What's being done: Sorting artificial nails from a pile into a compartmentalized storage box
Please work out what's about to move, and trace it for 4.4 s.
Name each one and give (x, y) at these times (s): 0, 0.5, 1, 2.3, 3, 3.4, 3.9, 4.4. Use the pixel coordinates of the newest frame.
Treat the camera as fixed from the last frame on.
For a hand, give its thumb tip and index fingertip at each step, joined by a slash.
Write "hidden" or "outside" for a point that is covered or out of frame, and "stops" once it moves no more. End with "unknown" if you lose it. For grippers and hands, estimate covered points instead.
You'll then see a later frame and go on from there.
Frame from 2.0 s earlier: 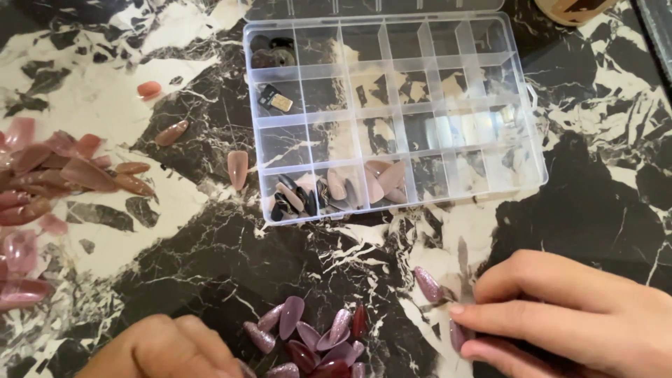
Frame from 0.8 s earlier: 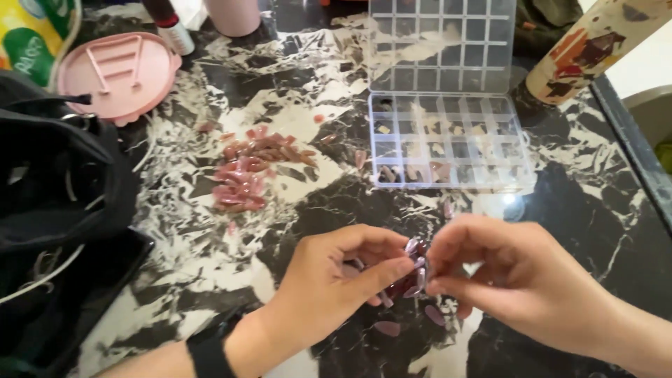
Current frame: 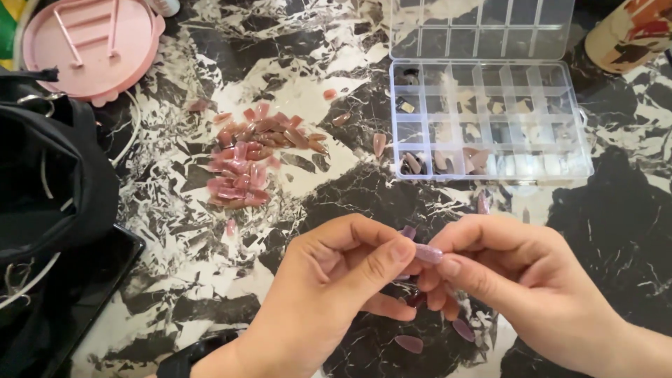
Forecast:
glittery lilac artificial nail: (427, 253) (437, 279) (425, 277) hidden (529, 239) (534, 232) (519, 261) (519, 261)
glittery pink-lilac artificial nail: (483, 202) (483, 202) (483, 202) (483, 202) (483, 202) (483, 202) (483, 202) (499, 232)
left hand: (402, 247)/(409, 257) (419, 271)/(408, 277) (410, 270)/(394, 278) (405, 259)/(397, 268) (352, 192)/(356, 173) (346, 190)/(348, 174) (335, 187)/(350, 172) (329, 186)/(353, 176)
right hand: (445, 262)/(427, 268) (440, 279)/(429, 285) (431, 273)/(426, 287) (438, 279)/(417, 250) (536, 260)/(521, 240) (545, 247)/(522, 220) (542, 239)/(521, 204) (511, 242)/(492, 223)

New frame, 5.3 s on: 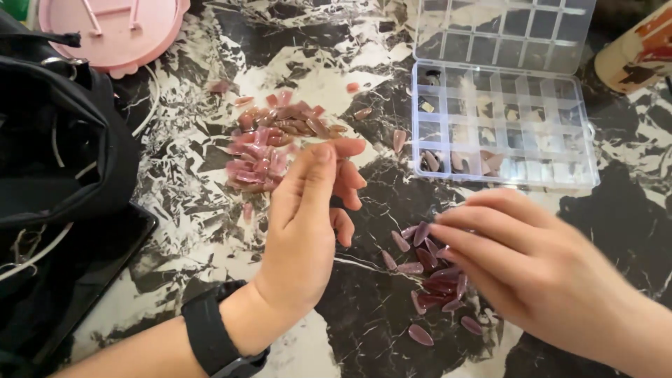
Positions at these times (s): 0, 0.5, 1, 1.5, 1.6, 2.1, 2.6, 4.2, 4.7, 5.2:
dark red artificial nail: hidden (438, 241) (437, 247) (435, 253) (436, 256) (442, 250) (441, 263) (585, 166) (588, 175) (568, 174)
left hand: (323, 155)/(363, 150) (354, 179)/(383, 173) (432, 249)/(434, 234) (432, 261)/(430, 225) (433, 262)/(435, 224) (432, 253)/(416, 260) (431, 260)/(419, 269) unknown
right hand: (453, 262)/(432, 233) (448, 238)/(432, 242) (446, 248)/(420, 250) (452, 268)/(446, 247) (454, 263)/(446, 259) (458, 245)/(447, 249) (457, 249)/(452, 266) (630, 142)/(601, 160) (629, 146)/(609, 169) (622, 126)/(626, 133)

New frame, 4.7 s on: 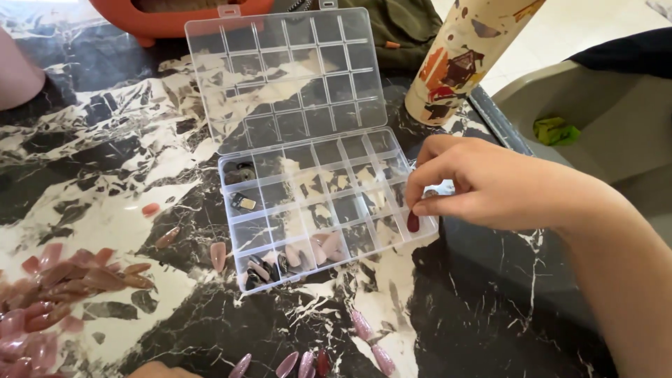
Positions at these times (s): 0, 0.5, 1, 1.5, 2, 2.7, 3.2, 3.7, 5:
dark red artificial nail: (413, 222) (399, 221) stops
dark red artificial nail: hidden hidden hidden hidden outside outside outside (409, 191) hidden
right hand: (415, 205)/(413, 225) (387, 206)/(396, 208) outside outside outside (286, 369)/(286, 366) (287, 372)/(282, 367) (416, 187)/(403, 194) (355, 362)/(382, 369)

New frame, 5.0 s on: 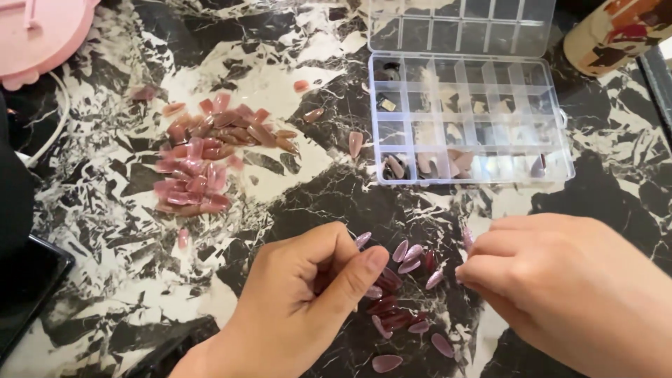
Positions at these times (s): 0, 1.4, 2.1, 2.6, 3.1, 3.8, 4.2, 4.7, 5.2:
glittery lilac artificial nail: (504, 269) (504, 269) (495, 261) (489, 267) hidden hidden hidden hidden hidden
left hand: (378, 256)/(344, 293) (375, 253)/(348, 299) (385, 249)/(355, 290) (386, 246)/(354, 285) (357, 229)/(371, 276) (330, 213)/(361, 263) (322, 212)/(357, 262) (281, 199)/(344, 252) (270, 198)/(339, 253)
right hand: (476, 281)/(502, 296) (537, 261)/(528, 245) (503, 276)/(493, 242) (529, 272)/(512, 235) (436, 268)/(433, 247) (425, 288)/(416, 280) (404, 347)/(403, 336) (368, 281)/(359, 278) (361, 287)/(354, 284)

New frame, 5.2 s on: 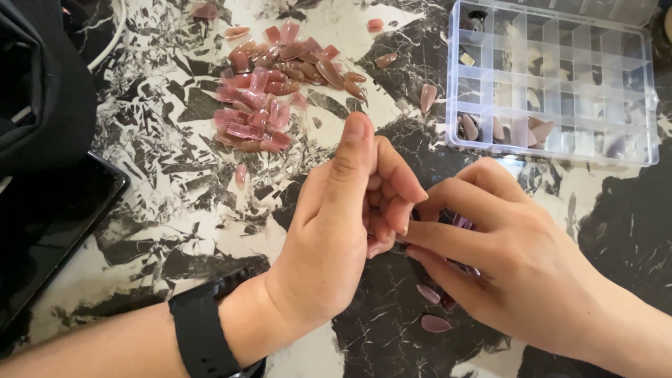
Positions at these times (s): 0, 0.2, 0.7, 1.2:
mauve artificial nail: hidden hidden (414, 250) (451, 240)
left hand: (352, 124)/(414, 205) (353, 124)/(414, 204) (361, 126)/(425, 208) (397, 138)/(435, 202)
right hand: (415, 247)/(408, 244) (408, 250)/(401, 243) (436, 255)/(409, 247) (466, 249)/(454, 237)

